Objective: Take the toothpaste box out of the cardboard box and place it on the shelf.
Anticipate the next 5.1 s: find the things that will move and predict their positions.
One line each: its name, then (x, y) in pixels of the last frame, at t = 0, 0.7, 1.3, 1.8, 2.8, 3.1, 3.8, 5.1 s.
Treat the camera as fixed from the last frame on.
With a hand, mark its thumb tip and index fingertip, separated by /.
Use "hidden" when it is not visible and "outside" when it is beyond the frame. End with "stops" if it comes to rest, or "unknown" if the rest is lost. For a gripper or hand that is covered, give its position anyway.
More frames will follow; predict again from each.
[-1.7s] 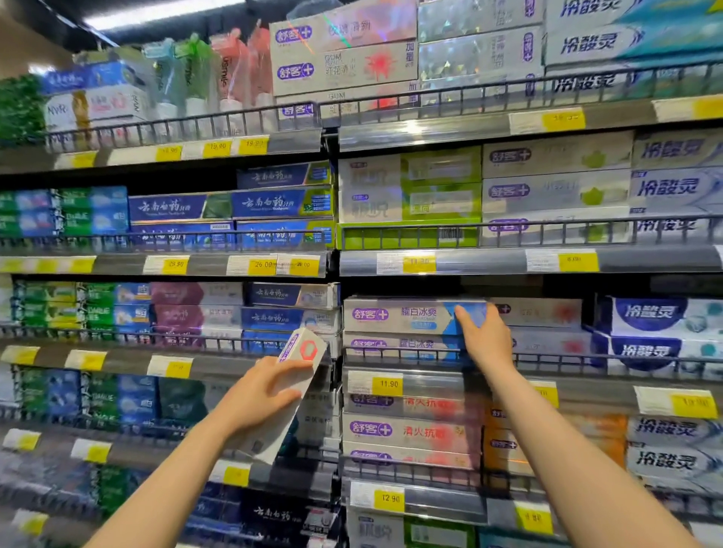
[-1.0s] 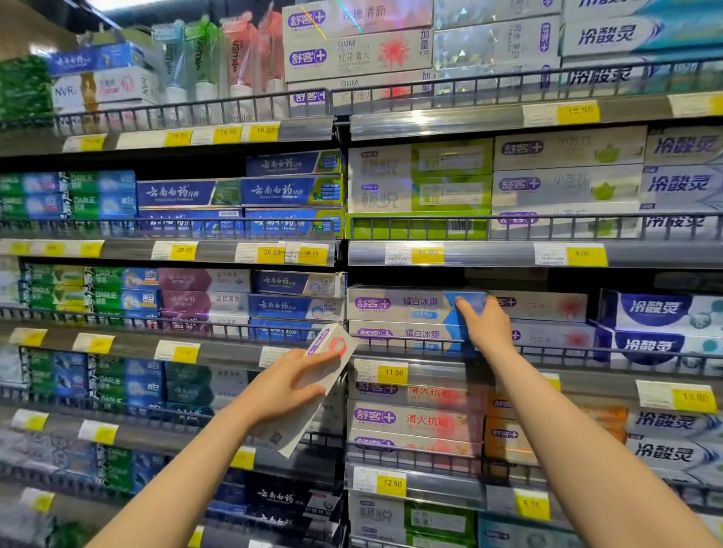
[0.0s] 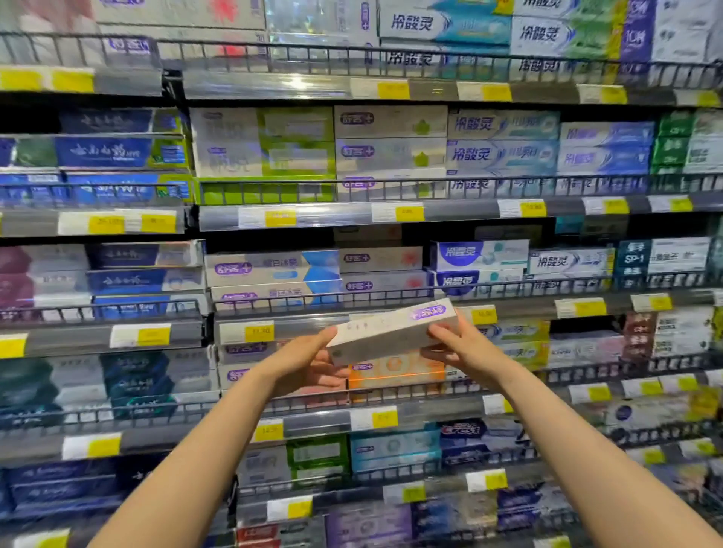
white toothpaste box with red flower: (392, 332) (455, 364) (414, 303) (384, 274) (375, 263) (378, 275) (375, 293) hidden
left hand: (341, 331)/(349, 341) (476, 380)/(471, 364) (402, 311)/(392, 294) (328, 274)/(322, 253) (342, 284)/(320, 254) (320, 269)/(309, 245) (325, 270)/(317, 246) outside
right hand: (426, 327)/(424, 316) (490, 319)/(498, 291) (461, 307)/(453, 282) (402, 261)/(390, 245) (392, 260)/(385, 237) (398, 266)/(387, 246) (395, 275)/(385, 262) outside

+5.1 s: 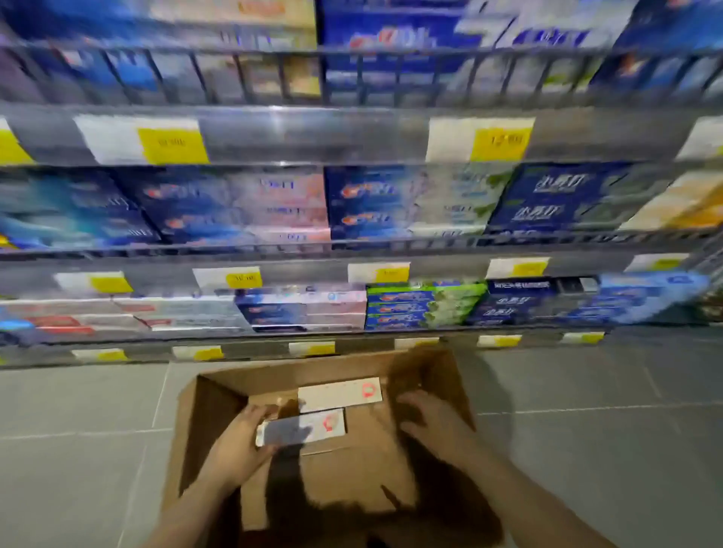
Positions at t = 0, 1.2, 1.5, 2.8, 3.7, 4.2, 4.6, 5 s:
white toothpaste box with red flower: (340, 394) (374, 368) (322, 56) hidden hidden hidden hidden hidden
white toothpaste box with red flower: (300, 428) (286, 410) hidden hidden hidden hidden hidden hidden
left hand: (283, 441)/(279, 408) (242, 426)/(246, 381) unknown
right hand: (400, 422)/(394, 396) (420, 400)/(415, 363) unknown

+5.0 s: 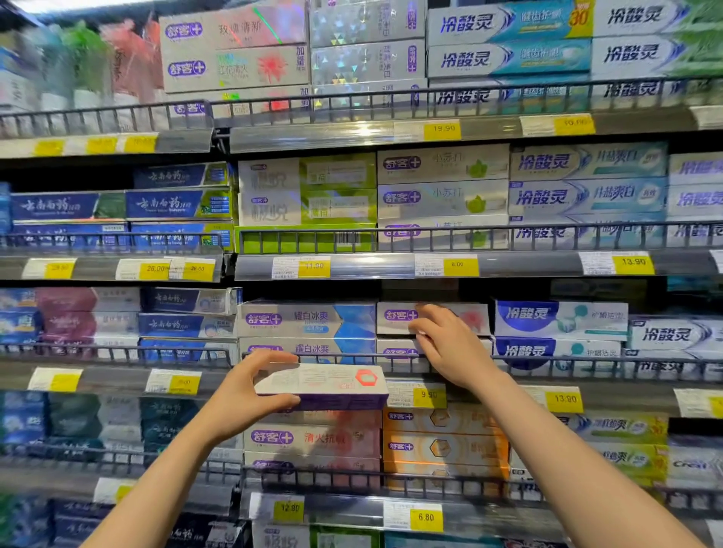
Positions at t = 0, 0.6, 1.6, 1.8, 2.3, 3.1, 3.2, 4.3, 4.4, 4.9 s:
white toothpaste box with red flower: (433, 319) (430, 318) (446, 334) (446, 334) (446, 334) hidden hidden hidden hidden hidden
white toothpaste box with red flower: (321, 385) (325, 382) (461, 360) (481, 405) (446, 353) (427, 320) (424, 321) (435, 321) stops
left hand: (302, 396)/(300, 359) (306, 391)/(306, 356) (405, 366)/(405, 371) (416, 375)/(410, 340) (441, 360)/(427, 345) (376, 333)/(356, 304) (375, 343)/(358, 304) (443, 347)/(437, 307) (459, 348)/(447, 308) (505, 346)/(489, 302)
right hand: (416, 334)/(408, 322) (425, 323)/(422, 322) (514, 363)/(516, 352) (510, 359)/(510, 339) (459, 408)/(473, 343) (468, 344)/(449, 297) (459, 334)/(441, 290) (517, 340)/(523, 310) (526, 331)/(536, 297) (560, 336)/(586, 298)

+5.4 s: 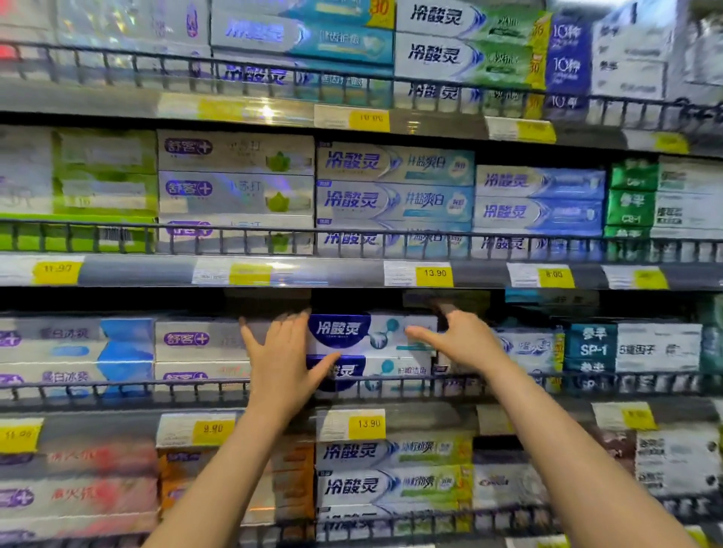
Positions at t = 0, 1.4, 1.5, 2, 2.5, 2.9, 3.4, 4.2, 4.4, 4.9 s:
left hand: (336, 353)/(307, 313) (317, 351)/(287, 304) (288, 348)/(261, 305) (253, 360)/(236, 315) (227, 349)/(207, 308) (140, 357)/(127, 315) (146, 356)/(131, 309) (9, 382)/outside (21, 384)/outside outside
right hand: (405, 327)/(432, 308) (400, 326)/(420, 295) (399, 337)/(418, 305) (306, 355)/(315, 310) (255, 361)/(263, 315) (180, 368)/(204, 311) (182, 359)/(200, 308) (113, 361)/(129, 326) (110, 361)/(124, 324) outside

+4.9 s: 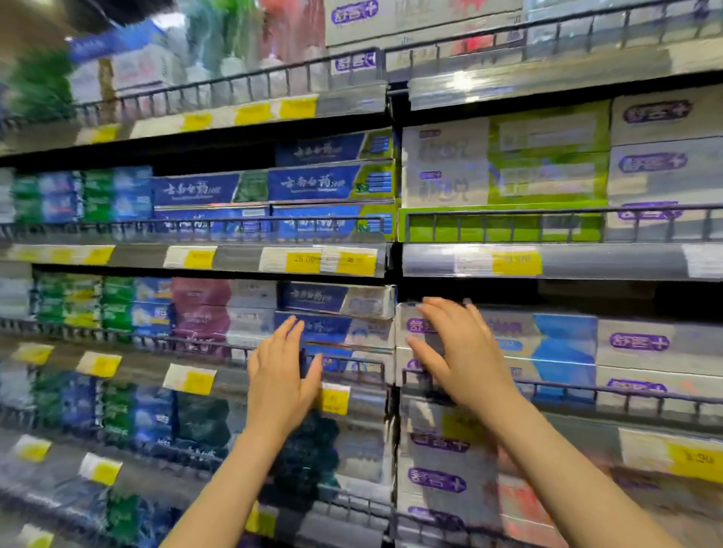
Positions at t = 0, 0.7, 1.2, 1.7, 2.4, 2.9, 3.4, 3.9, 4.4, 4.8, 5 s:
left hand: (320, 353)/(302, 323) (298, 343)/(292, 318) (320, 323)/(320, 290) (334, 320)/(339, 286) (256, 309)/(247, 272) (250, 312)/(248, 276) (248, 313)/(245, 277) (216, 313)/(209, 277) (210, 308)/(206, 278) (211, 359)/(224, 340) (284, 437)/(306, 417)
right hand: (412, 335)/(419, 314) (382, 296)/(398, 290) (380, 338)/(397, 315) (366, 361)/(383, 336) (258, 337)/(270, 306) (242, 336)/(266, 312) (242, 330)/(263, 307) (247, 319)/(264, 297) (246, 321)/(268, 294) (282, 382)/(286, 373) (364, 478)/(376, 453)

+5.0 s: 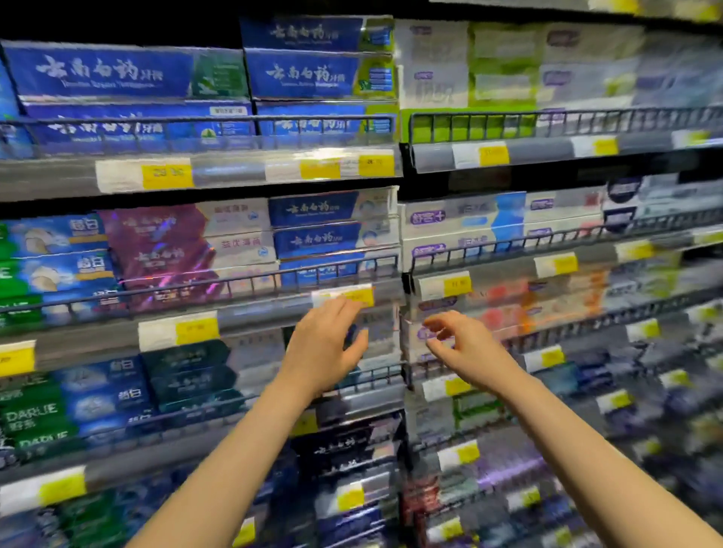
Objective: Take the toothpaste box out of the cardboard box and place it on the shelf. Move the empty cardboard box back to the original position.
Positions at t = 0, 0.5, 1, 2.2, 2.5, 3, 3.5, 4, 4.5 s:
left hand: (368, 327)/(366, 310) (644, 470)/(621, 438) (668, 530)/(642, 507) outside outside outside unknown
right hand: (425, 335)/(419, 319) outside outside outside outside outside outside unknown

